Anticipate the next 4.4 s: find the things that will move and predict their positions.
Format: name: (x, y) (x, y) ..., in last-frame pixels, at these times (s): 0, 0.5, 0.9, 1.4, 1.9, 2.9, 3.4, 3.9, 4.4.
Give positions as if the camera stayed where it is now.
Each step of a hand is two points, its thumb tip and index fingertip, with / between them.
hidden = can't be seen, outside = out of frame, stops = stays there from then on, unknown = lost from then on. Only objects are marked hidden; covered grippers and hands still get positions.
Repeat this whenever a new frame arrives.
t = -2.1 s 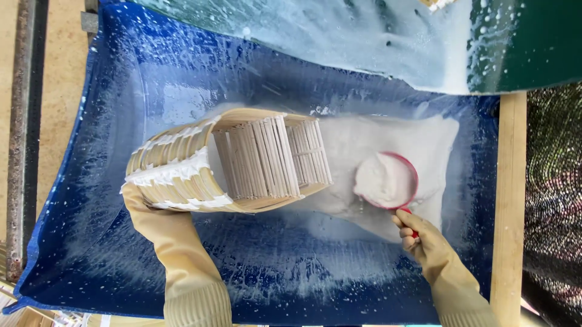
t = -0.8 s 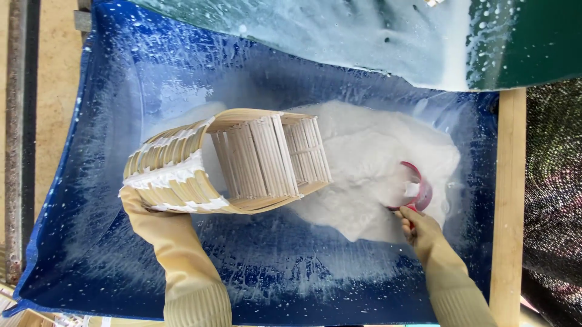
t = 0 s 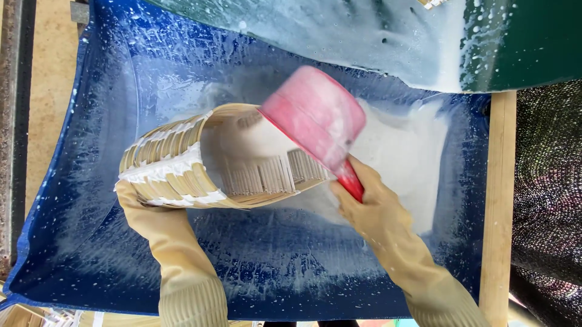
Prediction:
curved bamboo slat bundle with white ties: (218, 157) (223, 156) (226, 154) (222, 158) (250, 148) (334, 154) (329, 158) (334, 151) (335, 154)
red plastic scoop: (314, 116) (428, 187) (384, 174) (313, 104) (434, 172) (473, 109) (477, 121) (509, 84) (413, 186)
left hand: (122, 181)/(136, 159) (122, 183)/(138, 159) (125, 183)/(139, 159) (125, 180)/(138, 156) (186, 174)/(202, 174) (286, 180)/(286, 173) (282, 173)/(284, 147) (296, 135)/(295, 137) (306, 134)/(301, 135)
right hand: (332, 188)/(344, 157) (418, 213)/(430, 210) (405, 209)/(399, 213) (330, 174)/(341, 145) (423, 206)/(438, 204) (525, 193)/(490, 204) (526, 215)/(509, 191) (488, 193)/(506, 158) (405, 221)/(419, 212)

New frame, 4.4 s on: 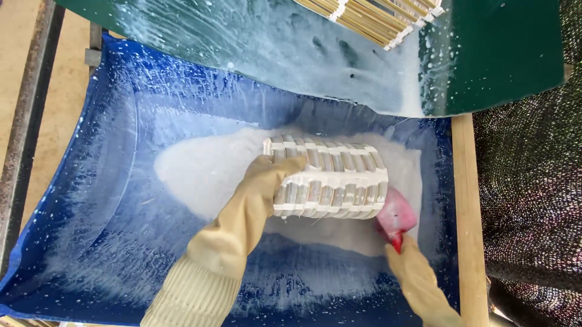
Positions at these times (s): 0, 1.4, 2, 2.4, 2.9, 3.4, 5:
curved bamboo slat bundle with white ties: (326, 178) (304, 151) (306, 50) (318, 49) (286, 48) (329, 17) outside
red plastic scoop: (396, 213) hidden (334, 187) stops
left hand: (301, 160)/(296, 161) (268, 201)/(266, 186) (344, 101)/(371, 59) (277, 200)/(268, 173) (258, 215)/(248, 193) (255, 207)/(240, 186) (260, 191)/(249, 174)
right hand: (389, 246)/(402, 238) (333, 213)/(329, 206) (345, 116)/(325, 97) (333, 111)/(324, 107) (323, 116)/(311, 109) (340, 69)/(330, 66) unknown

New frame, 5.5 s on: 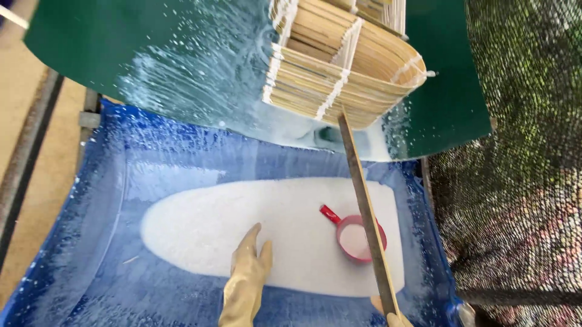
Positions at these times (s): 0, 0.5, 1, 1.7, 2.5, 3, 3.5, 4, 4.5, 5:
curved bamboo slat bundle with white ties: (341, 65) (320, 19) outside outside outside outside outside outside outside outside
long flat wooden stick: hidden hidden (324, 153) (313, 177) (354, 139) (363, 99) (334, 56) (309, 46) outside outside
curved bamboo slat bundle with white ties: (377, 13) hidden hidden outside hidden hidden hidden hidden hidden hidden
left hand: (265, 245)/(256, 228) (264, 255)/(249, 239) (273, 269)/(263, 254) (311, 279)/(321, 269) (294, 262)/(289, 245) (288, 258)/(281, 244) (270, 249)/(263, 234) (265, 244)/(261, 231) (255, 238)/(250, 222) (254, 239)/(250, 225)

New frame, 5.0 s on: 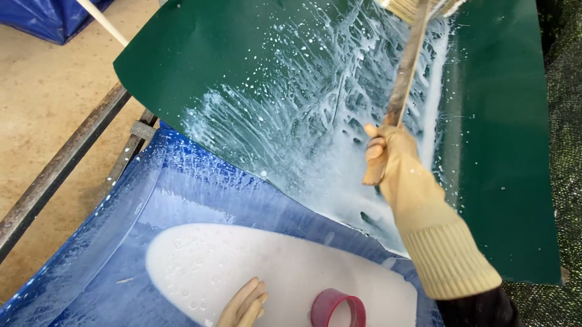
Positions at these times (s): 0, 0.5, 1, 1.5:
curved bamboo slat bundle with white ties: (420, 8) (413, 14) (421, 29) (418, 32)
long flat wooden stick: (402, 82) (451, 111) (439, 121) (413, 114)
right hand: (383, 128)/(390, 122) (444, 168)/(444, 155) (428, 176)/(428, 164) (406, 169)/(410, 152)

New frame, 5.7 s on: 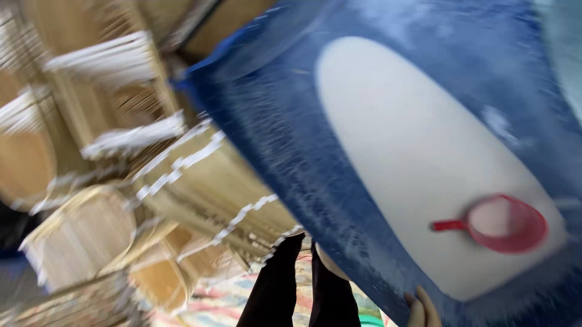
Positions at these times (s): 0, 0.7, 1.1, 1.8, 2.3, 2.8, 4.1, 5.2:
red plastic scoop: (506, 223) (506, 223) (543, 252) outside outside outside outside outside
curved bamboo slat bundle with white ties: hidden (475, 97) outside outside outside outside (526, 134) outside
left hand: (172, 257)/(183, 255) (465, 179)/(449, 144) outside (550, 161)/(515, 116) (578, 202)/(559, 174) outside (475, 112)/(475, 79) outside
right hand: (413, 307)/(412, 300) (505, 273)/(506, 246) (571, 279)/(552, 278) outside outside outside outside outside

